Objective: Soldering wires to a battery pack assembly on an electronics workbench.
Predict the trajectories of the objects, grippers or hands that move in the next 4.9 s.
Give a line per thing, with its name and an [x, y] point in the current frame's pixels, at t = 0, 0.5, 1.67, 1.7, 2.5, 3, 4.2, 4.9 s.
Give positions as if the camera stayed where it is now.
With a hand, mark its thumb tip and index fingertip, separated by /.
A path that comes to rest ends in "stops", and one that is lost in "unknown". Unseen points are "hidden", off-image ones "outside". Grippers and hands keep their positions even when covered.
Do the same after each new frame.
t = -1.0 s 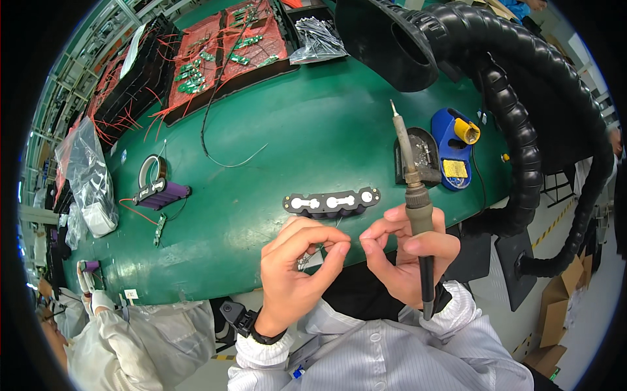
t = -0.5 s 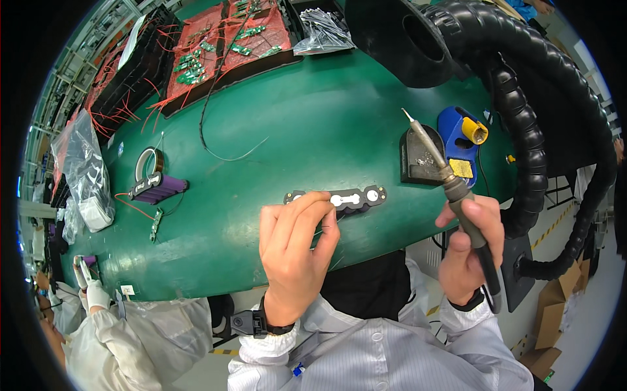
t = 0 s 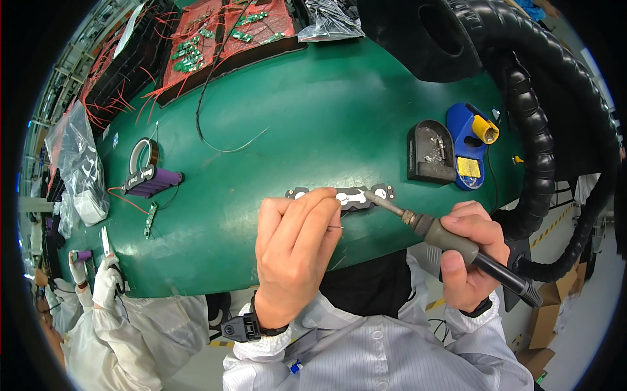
soldering iron: [446, 239] [436, 242] [435, 241] [435, 240] [434, 242] [444, 243] [397, 194] [398, 222]
purple battery pack with black holder and nickel tabs: [342, 198] [342, 198] [342, 198] [342, 198] [342, 198] [342, 198] [350, 193] [355, 203]
thin black wire: [335, 227] [336, 226] hidden hidden [342, 222] hidden [306, 225] [305, 199]
right hand: [432, 257]/[446, 220] [420, 253]/[433, 223] [418, 252]/[432, 224] [418, 252]/[432, 224] [416, 253]/[431, 224] [427, 254]/[441, 223] [362, 222]/[377, 216] [338, 256]/[374, 248]

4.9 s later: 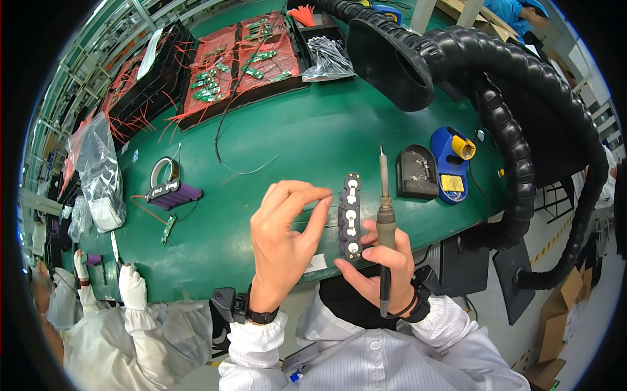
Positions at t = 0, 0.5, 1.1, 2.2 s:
soldering iron: [386, 230] [413, 234] [431, 242] [410, 256]
thin black wire: [309, 209] [316, 207] [311, 203] [347, 203]
left hand: [324, 201]/[323, 194] [328, 201]/[333, 191] [329, 195]/[329, 190] [343, 216]/[342, 214]
right hand: [337, 262]/[365, 249] [374, 252]/[392, 247] [410, 258]/[427, 229] [393, 264]/[406, 236]

